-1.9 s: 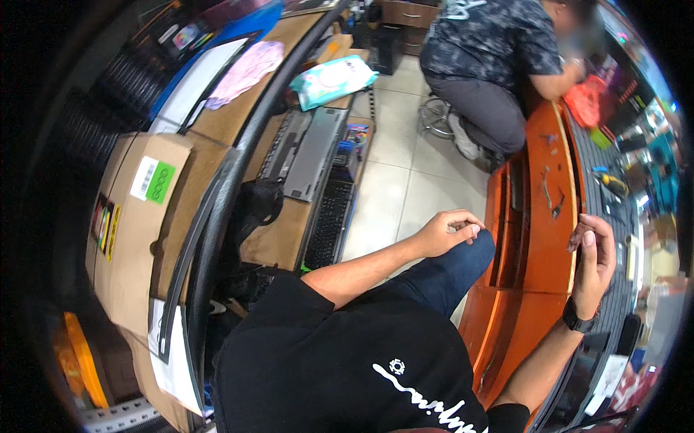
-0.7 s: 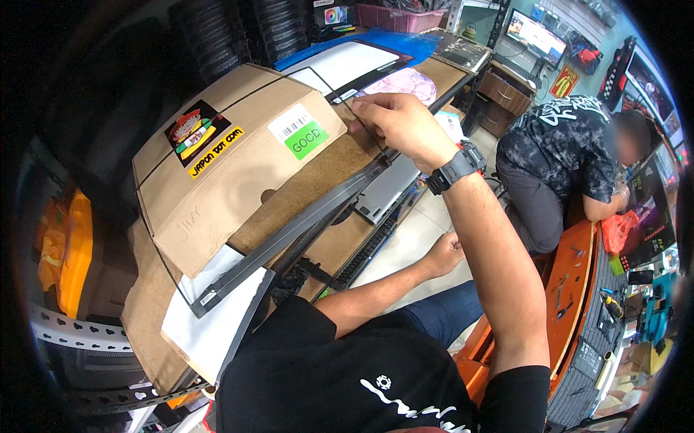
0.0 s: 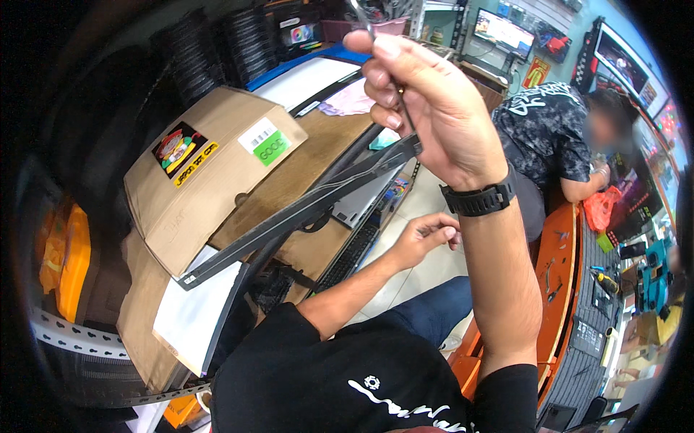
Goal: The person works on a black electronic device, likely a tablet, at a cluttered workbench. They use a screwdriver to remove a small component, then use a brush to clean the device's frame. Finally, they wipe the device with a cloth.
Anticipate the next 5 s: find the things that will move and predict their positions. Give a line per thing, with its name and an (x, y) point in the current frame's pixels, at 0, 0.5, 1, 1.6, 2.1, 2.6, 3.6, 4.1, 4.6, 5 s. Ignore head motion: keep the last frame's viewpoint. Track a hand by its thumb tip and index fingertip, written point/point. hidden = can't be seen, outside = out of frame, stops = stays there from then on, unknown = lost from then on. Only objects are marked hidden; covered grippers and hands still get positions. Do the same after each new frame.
black laptop screen bezel frame: (298, 212) (562, 217) (616, 332) (567, 411) (545, 426) outside outside outside (513, 432) (512, 432)
left hand: (449, 230)/(459, 229) (403, 179)/(427, 170) (599, 285)/(623, 274) (604, 364)/(612, 370) (610, 364)/(617, 370) (591, 393)/(599, 399) (549, 432)/(556, 431) outside outside/(549, 432) outside
right hand: (392, 49)/(345, 43) (664, 228)/(652, 184) (634, 294)/(635, 272) (603, 385)/(616, 371) outside/(573, 421) outside outside outside stops

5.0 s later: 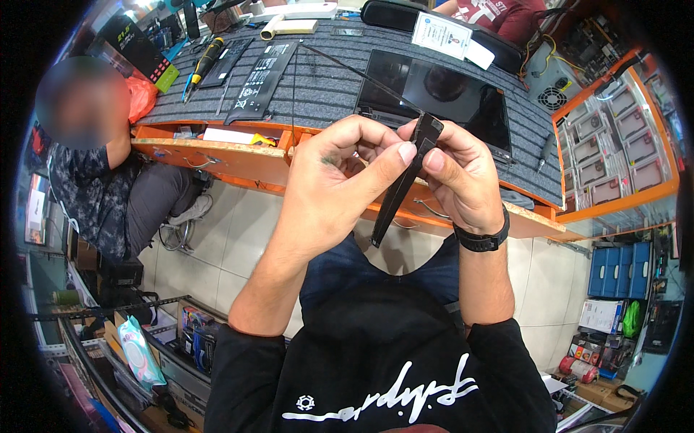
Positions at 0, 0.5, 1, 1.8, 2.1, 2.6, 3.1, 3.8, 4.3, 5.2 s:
black laptop screen bezel frame: (401, 184) (397, 195) (411, 185) (415, 188) (411, 196) (413, 194) stops
left hand: (404, 153)/(401, 151) (407, 154)/(406, 148) (399, 156)/(404, 140) (412, 170)/(411, 155) (415, 168)/(412, 155) (417, 164)/(416, 155) (411, 167)/(413, 154) (417, 167)/(416, 158) (420, 169)/(418, 157) unknown
right hand: (429, 157)/(405, 128) (437, 157)/(410, 127) (452, 141)/(418, 114) (457, 140)/(421, 116) (455, 140)/(419, 117) (431, 150)/(427, 123) (434, 143)/(425, 128) (447, 136)/(435, 128) (442, 135)/(432, 129) (428, 144)/(423, 133)

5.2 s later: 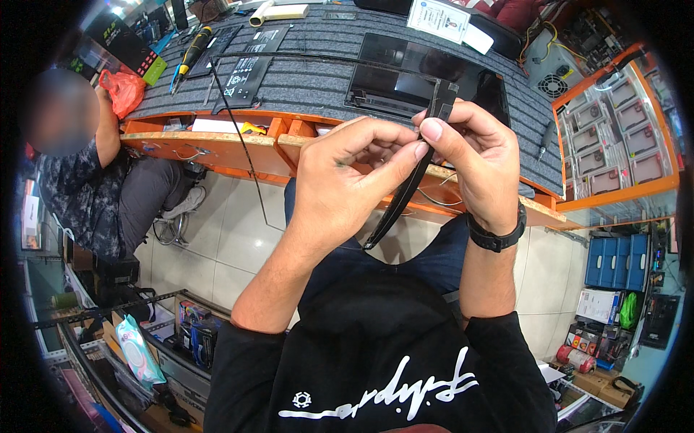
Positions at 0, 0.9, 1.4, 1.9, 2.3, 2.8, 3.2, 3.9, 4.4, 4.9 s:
black laptop screen bezel frame: (412, 179) (417, 174) (429, 177) (429, 178) (429, 175) (430, 179) (434, 174) (480, 138) (466, 172) (353, 189)
right hand: (427, 130)/(421, 117) (443, 128)/(415, 116) (472, 130)/(430, 113) (468, 133)/(436, 113) (466, 133)/(432, 112) (467, 134)/(430, 116) (471, 133)/(438, 116) (587, 68)/(557, 29) (620, 149)/(618, 117) (519, 290)/(499, 265)

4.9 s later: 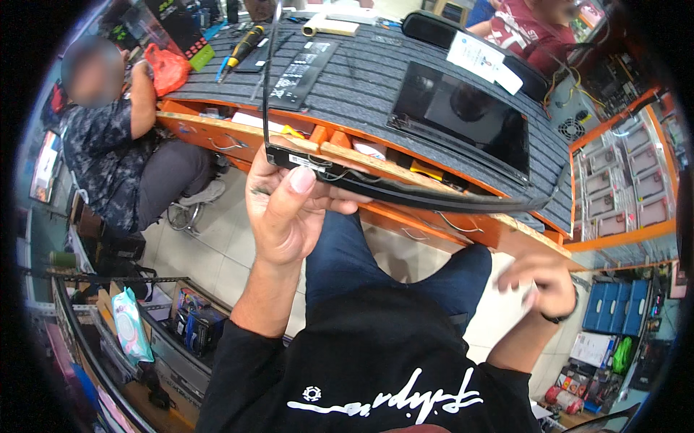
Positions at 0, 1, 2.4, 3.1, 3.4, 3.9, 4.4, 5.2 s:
black laptop screen bezel frame: (401, 195) (371, 197) (363, 203) (359, 215) (358, 217) (358, 214) (361, 211) (362, 209)
left hand: (295, 167)/(300, 145) (361, 168)/(352, 151) (358, 157)/(362, 138) (363, 152)/(372, 140) (360, 149)/(371, 138) (361, 152)/(373, 143) (365, 181)/(377, 163) (380, 172)/(384, 167)
right hand: (524, 308)/(508, 285) (390, 174)/(391, 165) (422, 119)/(397, 98) (404, 161)/(386, 146) (405, 162)/(388, 152) (394, 135)/(384, 123) (402, 130)/(388, 116) (406, 130)/(396, 115)

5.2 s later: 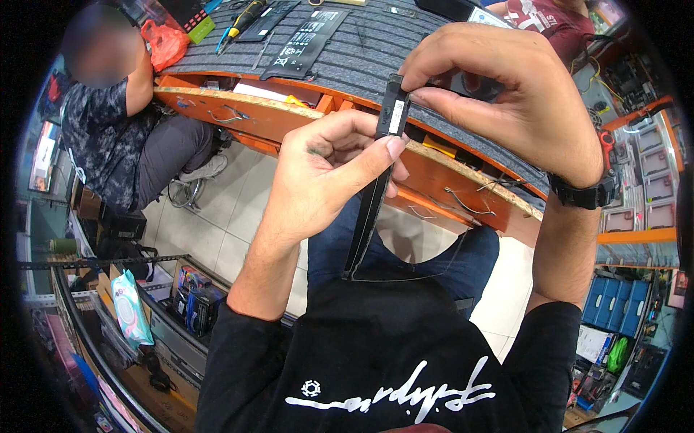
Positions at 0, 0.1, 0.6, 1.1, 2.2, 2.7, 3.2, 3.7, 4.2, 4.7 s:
black laptop screen bezel frame: (376, 184) (376, 184) (382, 185) (383, 179) (372, 175) (373, 176) (389, 115) (378, 163) (380, 171) (384, 172)
left hand: (397, 143)/(401, 138) (397, 143)/(399, 137) (401, 144)/(408, 136) (403, 140)/(410, 136) (402, 114)/(401, 105) (404, 119)/(400, 103) (403, 122)/(400, 112) (405, 125)/(400, 114) (404, 121)/(408, 110) (398, 117)/(399, 99)
right hand: (430, 97)/(420, 78) (432, 99)/(424, 83) (438, 101)/(448, 87) (436, 93)/(440, 80) (439, 120)/(443, 110) (431, 111)/(425, 98) (424, 119)/(419, 98) (439, 105)/(432, 84) (428, 98)/(425, 76) (428, 120)/(435, 109)

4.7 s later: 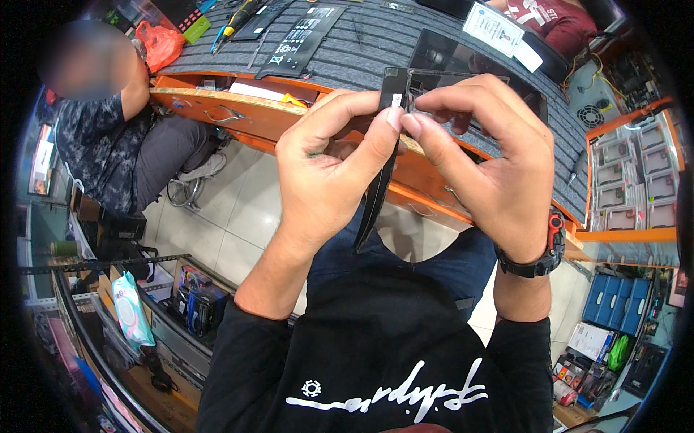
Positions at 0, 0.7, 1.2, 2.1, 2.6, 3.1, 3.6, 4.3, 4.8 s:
black laptop screen bezel frame: (381, 175) (379, 172) (253, 193) (240, 226) (250, 217) (291, 149) (264, 173) (310, 135) (362, 131)
orange wooden drawer with metal handle: (428, 178) (428, 178) (447, 175) (441, 230) (416, 216) stops
yellow and black pliers: hidden hidden hidden (451, 160) (451, 160) (438, 184) (515, 233) (522, 243) (550, 301)
left hand: (394, 117)/(395, 98) (396, 122)/(394, 103) (204, 157)/(209, 132) (157, 221)/(161, 198) (197, 179)/(200, 170) (288, 143)/(302, 140) (267, 120)/(293, 114) (310, 140)/(328, 117) (360, 140)/(367, 118)
right hand: (426, 121)/(434, 109) (429, 115)/(427, 105) (544, 206)/(543, 208) (492, 269)/(504, 254) (450, 203)/(444, 166) (470, 182)/(470, 174) (539, 252)/(541, 245) (535, 257)/(531, 226) (535, 334)/(539, 278)

